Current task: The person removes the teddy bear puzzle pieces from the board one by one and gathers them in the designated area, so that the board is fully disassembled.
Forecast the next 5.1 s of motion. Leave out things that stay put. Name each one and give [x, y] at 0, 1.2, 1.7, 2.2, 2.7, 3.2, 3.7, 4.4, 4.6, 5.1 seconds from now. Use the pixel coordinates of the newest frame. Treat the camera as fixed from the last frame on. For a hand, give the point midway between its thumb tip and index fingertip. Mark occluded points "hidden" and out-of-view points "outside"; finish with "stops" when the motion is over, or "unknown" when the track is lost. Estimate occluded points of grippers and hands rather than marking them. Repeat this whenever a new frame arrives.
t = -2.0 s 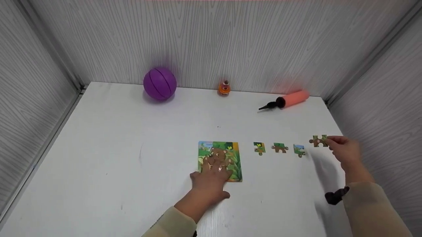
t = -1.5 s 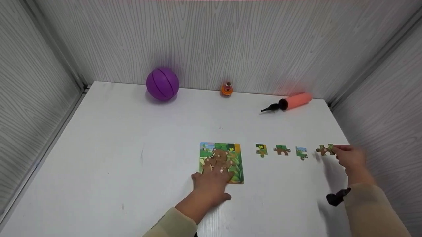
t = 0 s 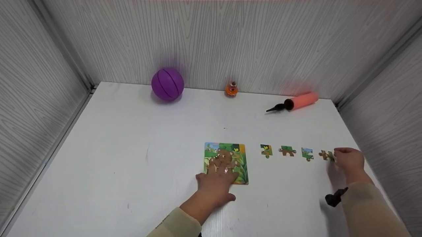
left hand: [234, 182] [234, 181] [232, 180] [232, 183] [225, 186] stops
right hand: [332, 148] [256, 143] [229, 155] [226, 156] [226, 157] [227, 157] [227, 156] [226, 156] [226, 156] [231, 154]

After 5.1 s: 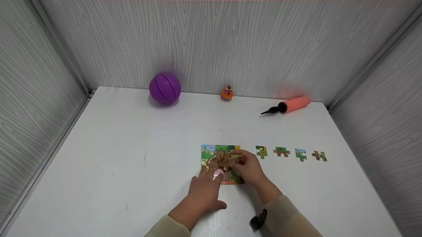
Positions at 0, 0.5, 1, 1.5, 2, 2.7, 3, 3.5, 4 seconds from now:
all-brown jigsaw piece: [224, 160] [230, 161] [243, 160] [256, 162] [264, 166] [265, 170] stops
right hand: [227, 155] [233, 157] [245, 157] [258, 158] [267, 162] [266, 165] stops

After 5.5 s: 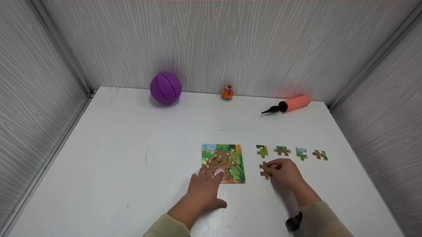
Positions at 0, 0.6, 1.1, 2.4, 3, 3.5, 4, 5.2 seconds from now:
right hand: [263, 164] [261, 155] [235, 150] [216, 158] [214, 159] [216, 159] [217, 160] [213, 155]

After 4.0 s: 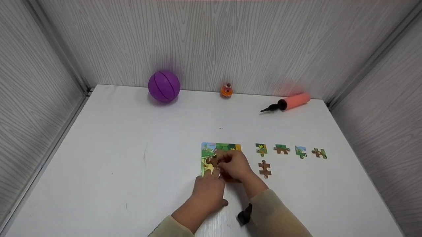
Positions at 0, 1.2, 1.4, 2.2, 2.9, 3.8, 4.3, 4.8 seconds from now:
brown and yellow jigsaw piece: [212, 160] [212, 161] [213, 160] [220, 160] [252, 151] [284, 154] [288, 161] [286, 169]
right hand: [216, 159] [212, 154] [213, 153] [222, 153] [254, 147] [287, 149] [290, 155] [286, 161]

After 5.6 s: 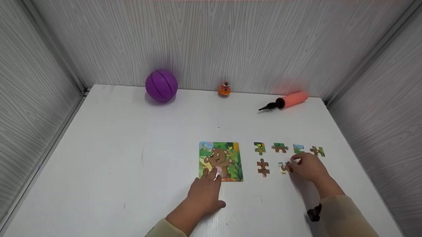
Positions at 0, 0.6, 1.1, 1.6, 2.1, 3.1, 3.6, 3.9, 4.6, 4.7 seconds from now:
right hand: [287, 159] [284, 155] [258, 153] [237, 158] [231, 164] [229, 167] stops

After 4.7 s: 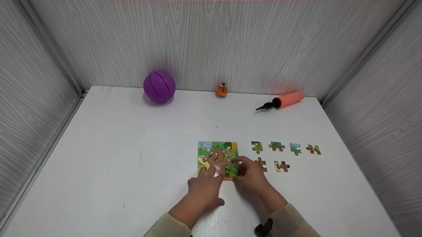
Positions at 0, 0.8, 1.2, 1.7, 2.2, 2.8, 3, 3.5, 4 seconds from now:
green leafy jigsaw piece: [232, 169] [232, 169] [232, 168] [234, 167] [244, 163] [265, 161] [278, 159] [301, 157] [303, 163]
right hand: [230, 166] [228, 166] [228, 166] [230, 164] [238, 160] [261, 157] [274, 155] [298, 154] [300, 161]

